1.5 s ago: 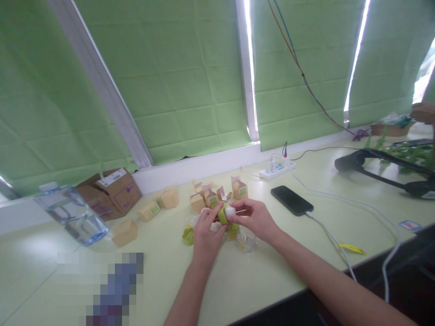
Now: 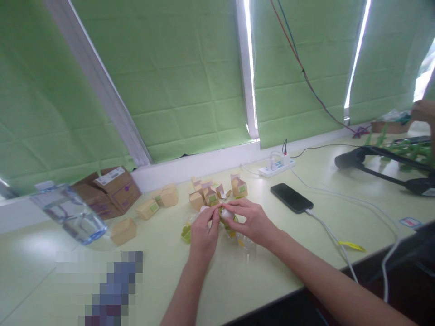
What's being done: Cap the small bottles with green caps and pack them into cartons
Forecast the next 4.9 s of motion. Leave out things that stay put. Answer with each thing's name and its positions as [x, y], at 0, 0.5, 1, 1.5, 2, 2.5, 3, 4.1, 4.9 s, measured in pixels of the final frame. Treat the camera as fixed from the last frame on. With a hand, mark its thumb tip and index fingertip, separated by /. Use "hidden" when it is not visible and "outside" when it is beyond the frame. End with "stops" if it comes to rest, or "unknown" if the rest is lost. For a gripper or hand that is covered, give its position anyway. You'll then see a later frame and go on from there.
left hand: [218, 211]/[222, 205] [222, 212]/[224, 207] [224, 213]/[224, 206] [227, 216]/[223, 202] [225, 214]/[223, 203] [225, 214]/[222, 202] [224, 209]/[224, 200] stops
right hand: [227, 220]/[219, 206] [228, 222]/[219, 210] [229, 221]/[225, 210] [230, 214]/[227, 204] [230, 211]/[228, 203] [229, 215]/[227, 206] [228, 218]/[222, 207] stops

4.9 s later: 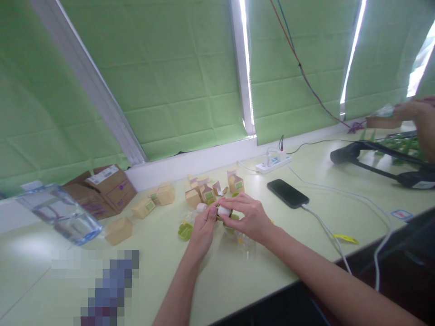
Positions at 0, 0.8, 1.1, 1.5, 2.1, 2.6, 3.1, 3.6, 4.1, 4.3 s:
green cap with yellow loop: hidden [220, 210] [219, 210] [220, 213] [221, 212] [218, 211] [217, 207] [218, 207] [212, 205] [212, 205]
small white insert: [224, 211] [226, 205] [225, 206] [225, 209] [226, 208] [224, 207] [223, 206] [225, 206] [218, 204] [219, 204]
small clear bottle: [244, 241] [244, 241] [244, 241] [244, 241] [244, 241] [244, 241] [244, 241] [244, 241] [242, 241] [242, 228]
left hand: [217, 206]/[226, 200] [229, 216]/[223, 198] [229, 217]/[221, 196] [231, 220]/[223, 198] [230, 221]/[225, 196] [227, 217]/[222, 197] [223, 213]/[219, 200] [223, 213]/[219, 198] [218, 210]/[214, 197] [219, 210]/[214, 198]
right hand: [224, 215]/[216, 206] [226, 211]/[221, 198] [227, 211]/[222, 201] [227, 211]/[222, 202] [230, 208]/[226, 201] [234, 207]/[225, 202] [234, 204]/[225, 203] [232, 204]/[226, 211] [245, 245]/[244, 227] [245, 234]/[239, 216]

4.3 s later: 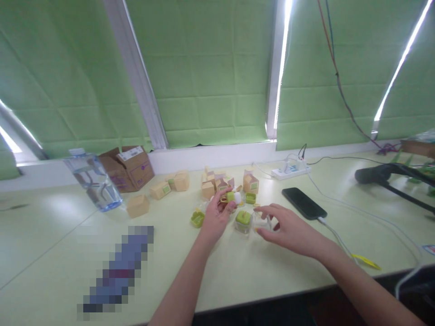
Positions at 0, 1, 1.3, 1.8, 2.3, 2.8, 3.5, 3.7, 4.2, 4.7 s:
green cap with yellow loop: [230, 197] [243, 198] [241, 196] [241, 195] [242, 195] [248, 198] [241, 194] [242, 200] [250, 195] [251, 198]
small clear bottle: [262, 222] [249, 198] [249, 196] [247, 195] [249, 194] [249, 197] [244, 195] [243, 200] [246, 201] [247, 206]
left hand: [237, 202]/[232, 190] [239, 205]/[235, 192] [236, 203]/[232, 192] [236, 202]/[231, 192] [236, 202]/[230, 191] [242, 207]/[237, 195] [236, 203]/[230, 191] [243, 209]/[234, 193] [234, 199]/[234, 192] [241, 207]/[240, 197]
right hand: [259, 230]/[254, 212] [248, 198]/[243, 190] [248, 197]/[244, 189] [247, 198]/[244, 189] [249, 196]/[246, 187] [246, 201]/[241, 190] [249, 197]/[243, 193] [244, 206]/[240, 196] [244, 207]/[244, 185] [248, 205]/[245, 185]

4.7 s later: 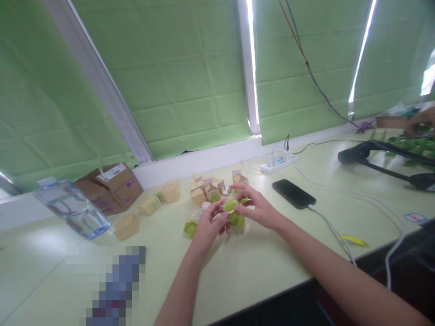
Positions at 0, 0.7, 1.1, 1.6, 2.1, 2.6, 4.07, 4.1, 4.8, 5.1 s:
green cap with yellow loop: [230, 206] [226, 202] [239, 196] [238, 205] [240, 200] [240, 200] [238, 201] [238, 201] hidden hidden
small clear bottle: [231, 212] [226, 209] [239, 202] [239, 211] [241, 206] [241, 206] [238, 206] [237, 206] [252, 189] [254, 189]
small yellow plastic loop: hidden hidden hidden hidden [250, 207] [252, 200] [272, 222] [272, 222] hidden hidden
left hand: [229, 212]/[228, 202] [218, 203]/[218, 200] [223, 209]/[223, 205] [223, 208]/[226, 210] [241, 223]/[242, 236] [236, 219]/[240, 227] [238, 226]/[241, 231] [238, 226]/[241, 232] [236, 226]/[240, 231] [237, 223]/[240, 228]
right hand: [236, 209]/[231, 189] [231, 215]/[228, 195] [237, 204]/[237, 191] [241, 199]/[240, 194] [252, 207]/[248, 205] [256, 200]/[251, 197] [245, 211]/[234, 199] [245, 211]/[235, 199] [257, 177]/[253, 174] [253, 179]/[251, 176]

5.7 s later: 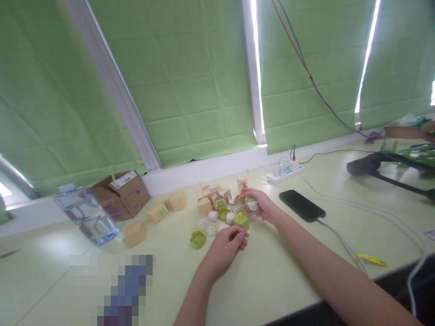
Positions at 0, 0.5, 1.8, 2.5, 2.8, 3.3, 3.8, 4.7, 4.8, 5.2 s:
green cap with yellow loop: [250, 200] [251, 200] [250, 208] [250, 208] [249, 208] [247, 209] [246, 199] [239, 216] [237, 216] [244, 207]
small clear bottle: [252, 206] [251, 206] hidden hidden hidden [251, 213] [252, 208] [244, 225] [243, 225] [245, 216]
small kraft carton with green label: [243, 189] [269, 194] [226, 214] [205, 213] [225, 219] [242, 234] [240, 232] [245, 238] [244, 238] [245, 234]
left hand: [246, 234]/[248, 240] [246, 235]/[249, 240] [219, 212]/[213, 203] [196, 209]/[203, 207] [225, 219]/[224, 209] [241, 226]/[227, 206] [236, 222]/[228, 218] [241, 225]/[238, 213] [242, 225]/[239, 215] [239, 225]/[235, 215]
right hand: [245, 194]/[243, 189] [249, 191]/[244, 187] [241, 214]/[235, 200] [234, 228]/[231, 235] [239, 209]/[236, 216] [247, 195]/[241, 200] [251, 196]/[245, 192] [233, 222]/[231, 209] [233, 221]/[229, 210] [235, 210]/[234, 204]

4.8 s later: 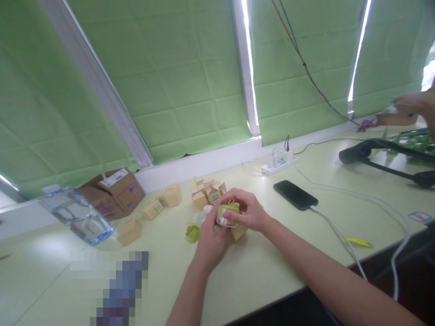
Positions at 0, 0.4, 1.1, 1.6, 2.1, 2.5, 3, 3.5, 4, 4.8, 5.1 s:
green cap with yellow loop: [230, 209] [236, 200] [231, 202] [233, 200] [234, 210] [234, 215] hidden hidden hidden hidden hidden
small clear bottle: [228, 218] [233, 208] [231, 210] [233, 209] hidden hidden hidden hidden hidden hidden hidden
small kraft carton with green label: [238, 230] [238, 226] [240, 224] [239, 221] [236, 224] [234, 222] [235, 222] stops
left hand: [235, 217]/[232, 208] [233, 218]/[228, 208] [233, 220]/[222, 219] [230, 217]/[226, 213] [220, 215]/[221, 215] [223, 212]/[216, 206] [223, 216]/[229, 210] [230, 216]/[230, 211] [231, 219]/[233, 217] [231, 218]/[235, 218] [230, 217]/[236, 221]
right hand: [225, 214]/[222, 203] [228, 203]/[226, 197] [226, 216]/[222, 197] [230, 208]/[224, 197] [237, 203]/[228, 201] [237, 196]/[230, 190] [240, 209]/[226, 208] [237, 206]/[228, 211] [238, 210]/[227, 211] [232, 211]/[229, 212] [232, 214]/[225, 211]

